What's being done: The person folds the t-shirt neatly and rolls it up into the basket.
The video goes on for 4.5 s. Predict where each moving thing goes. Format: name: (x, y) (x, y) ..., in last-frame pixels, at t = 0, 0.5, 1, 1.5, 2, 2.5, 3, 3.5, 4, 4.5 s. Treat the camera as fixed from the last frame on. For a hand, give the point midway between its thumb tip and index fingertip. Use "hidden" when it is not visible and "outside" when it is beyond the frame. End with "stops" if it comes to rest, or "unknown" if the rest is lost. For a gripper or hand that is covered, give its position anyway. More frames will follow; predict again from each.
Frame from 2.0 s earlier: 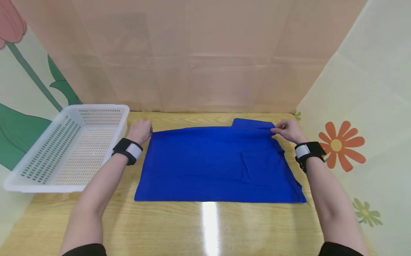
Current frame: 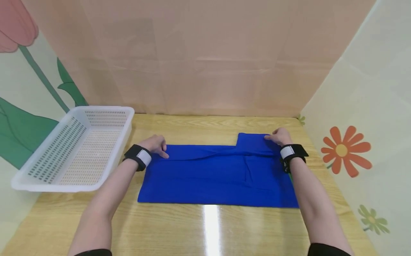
left hand: (176, 155) (176, 155) (177, 154) (177, 154) (177, 154) (176, 155) (177, 154) (176, 154) (185, 153) (204, 166)
right hand: (280, 139) (277, 130) (285, 171) (295, 148) (289, 152) (293, 151) (290, 150) (291, 149) (277, 147) (267, 153)

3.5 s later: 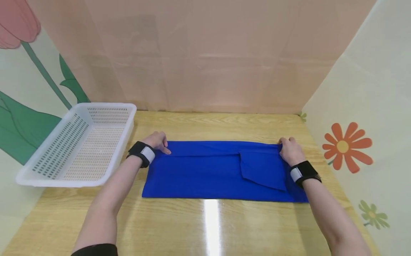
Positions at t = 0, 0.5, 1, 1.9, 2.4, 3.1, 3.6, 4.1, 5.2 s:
left hand: (178, 150) (187, 149) (206, 162) (202, 167) (204, 166) (204, 170) (205, 174) (210, 176) (218, 186)
right hand: (292, 146) (279, 144) (269, 149) (261, 156) (263, 159) (259, 152) (254, 145) (255, 144) (242, 139)

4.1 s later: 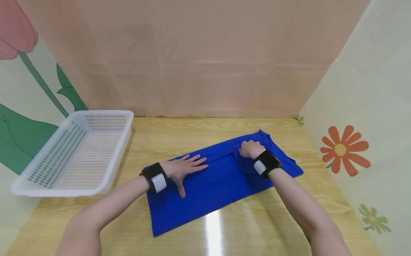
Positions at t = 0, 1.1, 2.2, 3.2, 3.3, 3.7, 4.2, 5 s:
left hand: (208, 181) (216, 192) (231, 200) (244, 203) (245, 202) (243, 201) (235, 200) (211, 209)
right hand: (253, 148) (240, 144) (225, 139) unknown

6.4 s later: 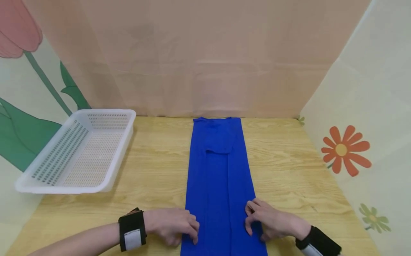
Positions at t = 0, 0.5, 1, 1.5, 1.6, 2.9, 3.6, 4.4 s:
left hand: (199, 242) (202, 254) (200, 255) (208, 246) (209, 245) (210, 237) (216, 234) (212, 232)
right hand: (267, 240) (266, 249) unknown

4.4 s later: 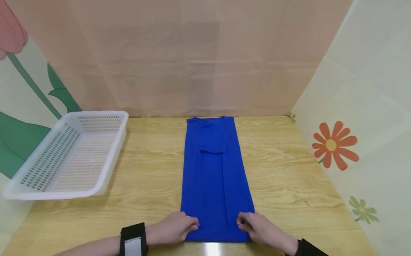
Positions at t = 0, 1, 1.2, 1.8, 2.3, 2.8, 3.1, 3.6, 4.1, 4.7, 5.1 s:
left hand: (209, 231) (210, 238) (209, 233) (211, 227) (209, 223) (210, 219) (208, 220) (212, 230) (210, 218) stops
right hand: (249, 228) (248, 239) (251, 237) (249, 226) (249, 220) (249, 220) (247, 230) (249, 223) (249, 215) (248, 221) (250, 214)

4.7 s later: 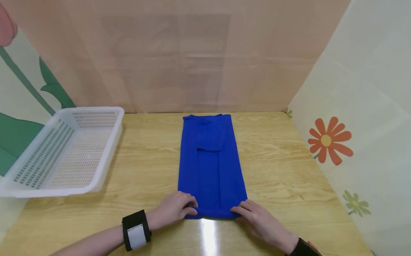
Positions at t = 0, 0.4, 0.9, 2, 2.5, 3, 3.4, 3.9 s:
left hand: (207, 211) (207, 211) (209, 212) (206, 204) (206, 208) (205, 204) (204, 201) (205, 206)
right hand: (245, 215) (247, 209) (248, 205) (243, 205) (243, 202) (242, 205) (243, 207) (246, 205)

